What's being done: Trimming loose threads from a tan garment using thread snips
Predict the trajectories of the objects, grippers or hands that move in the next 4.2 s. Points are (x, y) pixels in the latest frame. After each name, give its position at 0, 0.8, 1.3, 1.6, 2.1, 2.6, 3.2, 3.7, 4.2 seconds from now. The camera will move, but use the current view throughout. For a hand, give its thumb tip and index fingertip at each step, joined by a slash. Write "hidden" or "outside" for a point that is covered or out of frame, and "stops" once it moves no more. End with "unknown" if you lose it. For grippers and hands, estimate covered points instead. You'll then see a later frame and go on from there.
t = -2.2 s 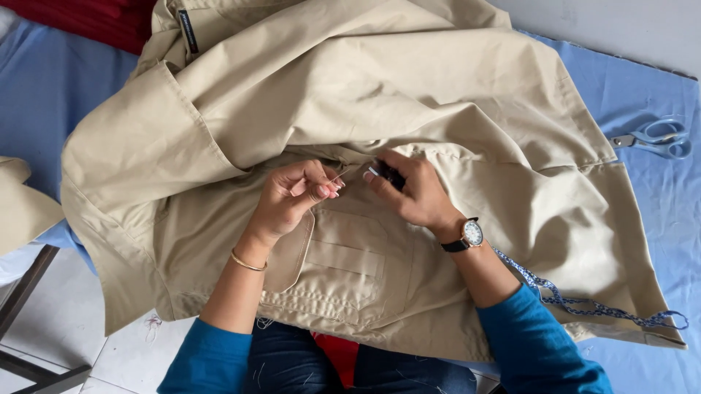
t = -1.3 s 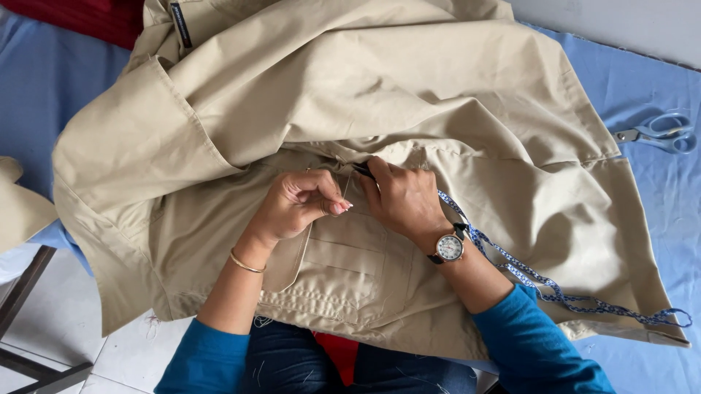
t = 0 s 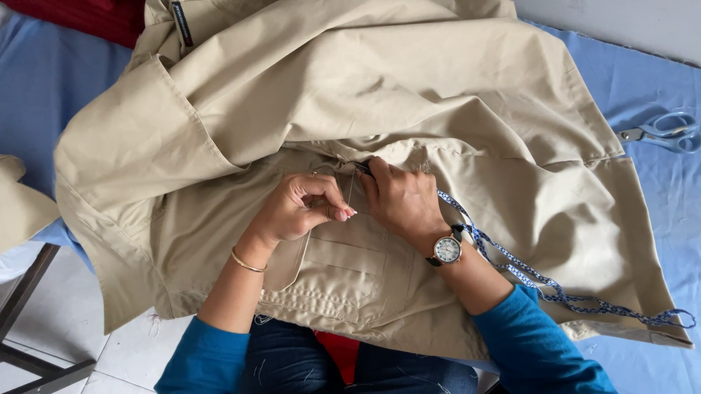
black thread snips with blue lanyard: (366, 169) (411, 137) (420, 134) (446, 139) (542, 158) (456, 181) (469, 174) (524, 154) (526, 153)
tan shirt: (348, 163) (348, 163) (367, 170) (374, 169) (372, 168) (365, 163) (370, 153) (367, 153) (362, 151)
left hand: (353, 219)/(348, 215) (259, 211)/(270, 222) outside outside (81, 361)/(89, 350) (234, 260)/(231, 251) (383, 179)/(388, 144) (378, 149)/(378, 138) (393, 129)/(390, 131)
right hand: (362, 178)/(377, 178) (399, 138)/(397, 154) (408, 132)/(411, 152) (439, 112)/(438, 132) (517, 157)/(511, 152) (446, 182)/(442, 155) (460, 174)/(460, 153) (511, 150)/(516, 139) (514, 150)/(519, 141)

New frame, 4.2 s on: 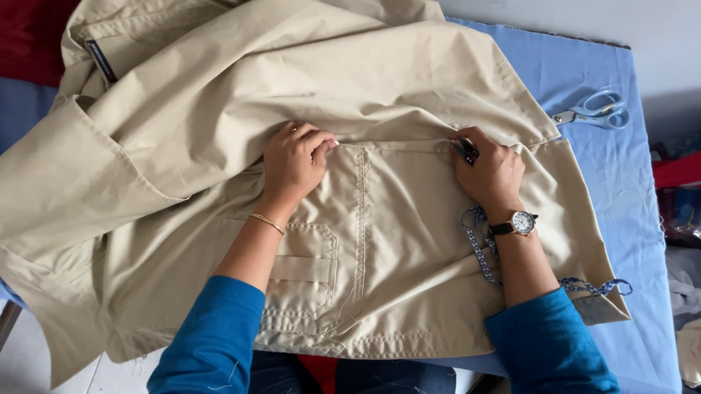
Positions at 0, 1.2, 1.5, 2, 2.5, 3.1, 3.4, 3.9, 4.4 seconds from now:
black thread snips with blue lanyard: (467, 150) (466, 152) (466, 151) (466, 153) (465, 152) (464, 152) (465, 151) (438, 152) (373, 170)
left hand: (335, 142)/(332, 144) (349, 143)/(346, 146) (356, 155)/(353, 151) (353, 141)/(349, 146) (337, 127)/(342, 133) (382, 186)/(374, 167) (365, 160)/(359, 165) (359, 150)/(351, 155) (368, 151)/(360, 157)
right hand: (455, 149)/(459, 139) (454, 147)/(459, 139) (453, 147)/(459, 139) (452, 147)/(458, 139) (453, 147)/(458, 141) (453, 148)/(460, 138) (452, 147)/(459, 137) (421, 162)/(433, 146) (374, 178)/(388, 180)

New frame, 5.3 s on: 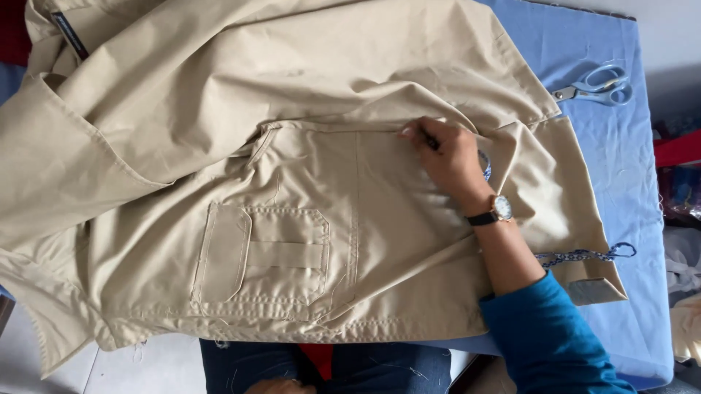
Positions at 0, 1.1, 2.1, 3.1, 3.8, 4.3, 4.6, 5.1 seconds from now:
black thread snips with blue lanyard: (429, 139) (426, 134) (424, 134) (418, 136) (398, 179) (384, 196) (417, 171) (413, 166)
left hand: outside (363, 172)/(362, 171) (360, 153)/(358, 156) (350, 331)/(357, 295) (363, 240)/(342, 184) (369, 259)/(335, 179) (367, 256)/(340, 182) (356, 205)/(356, 200)
right hand: (411, 132)/(404, 134) (405, 135)/(407, 130) (404, 133)/(407, 129) (400, 137)/(400, 140) (377, 184)/(381, 175) (366, 207)/(368, 200) (396, 188)/(396, 186) (392, 181)/(394, 177)

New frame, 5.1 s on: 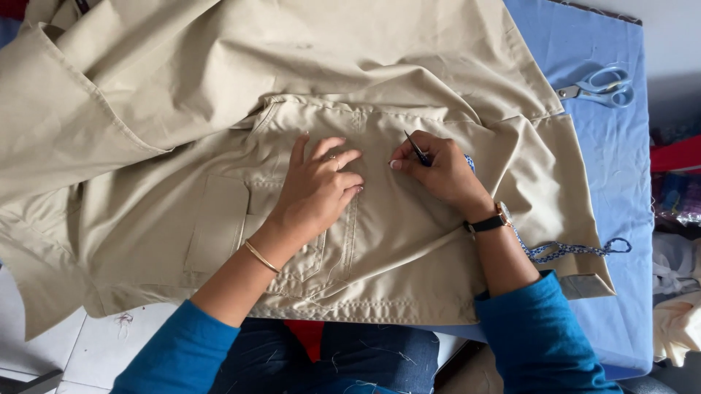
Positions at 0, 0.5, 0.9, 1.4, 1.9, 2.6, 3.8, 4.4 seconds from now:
left hand: (358, 187)/(358, 183) (359, 184)/(353, 190) (348, 244)/(343, 245) (353, 177)/(357, 168) (363, 171)/(361, 179) (347, 160)/(346, 159) (368, 333)/(377, 303) (360, 356)/(378, 339)

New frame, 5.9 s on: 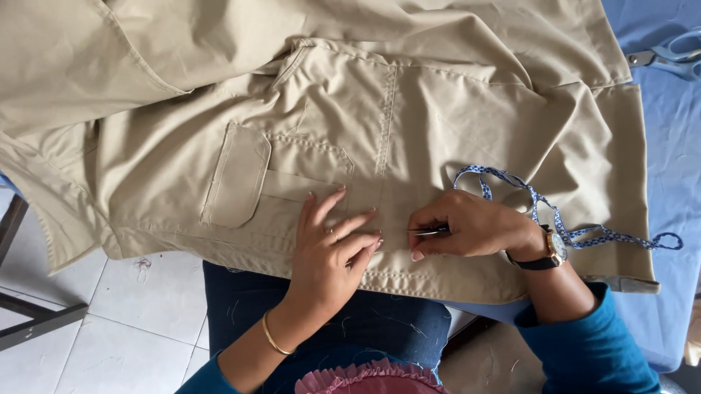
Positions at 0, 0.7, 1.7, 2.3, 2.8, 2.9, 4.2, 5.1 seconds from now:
black thread snips with blue lanyard: (433, 231) (398, 226) (383, 243) (407, 206) (402, 216) (391, 228) (382, 233) (407, 223)
left hand: (380, 242)/(378, 238) (354, 239)/(356, 242) (358, 238)/(360, 242) (375, 247)/(364, 232) (365, 230)/(366, 233) (359, 231)/(364, 233) (364, 229)/(367, 234) (372, 221)/(371, 224)
right hand: (409, 254)/(422, 254) (393, 237)/(397, 224) (380, 250)/(404, 245) (403, 218)/(419, 210) (395, 226)/(409, 216) (387, 236)/(406, 228) (381, 239)/(402, 238) (397, 233)/(408, 223)

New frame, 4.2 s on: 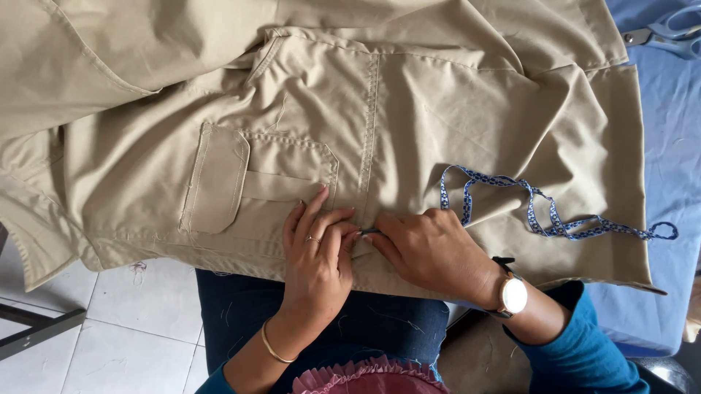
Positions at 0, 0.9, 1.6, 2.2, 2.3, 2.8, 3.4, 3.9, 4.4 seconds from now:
black thread snips with blue lanyard: (371, 232) (396, 221) (407, 201) (385, 223) (387, 219) (394, 202) (396, 201) (397, 200) (401, 196)
left hand: (351, 230)/(354, 234) (359, 220)/(358, 223) (368, 229)/(365, 228) (347, 209)/(346, 213) (347, 207)/(345, 211) (363, 206)/(361, 205) (362, 219)/(353, 201) (336, 191)/(335, 199) (377, 244)/(374, 234)
right hand: (370, 238)/(392, 236) (386, 231)/(397, 221) (401, 207)/(415, 206) (379, 228)/(394, 228) (381, 223)/(396, 221) (387, 208)/(403, 208) (389, 206)/(403, 207) stops

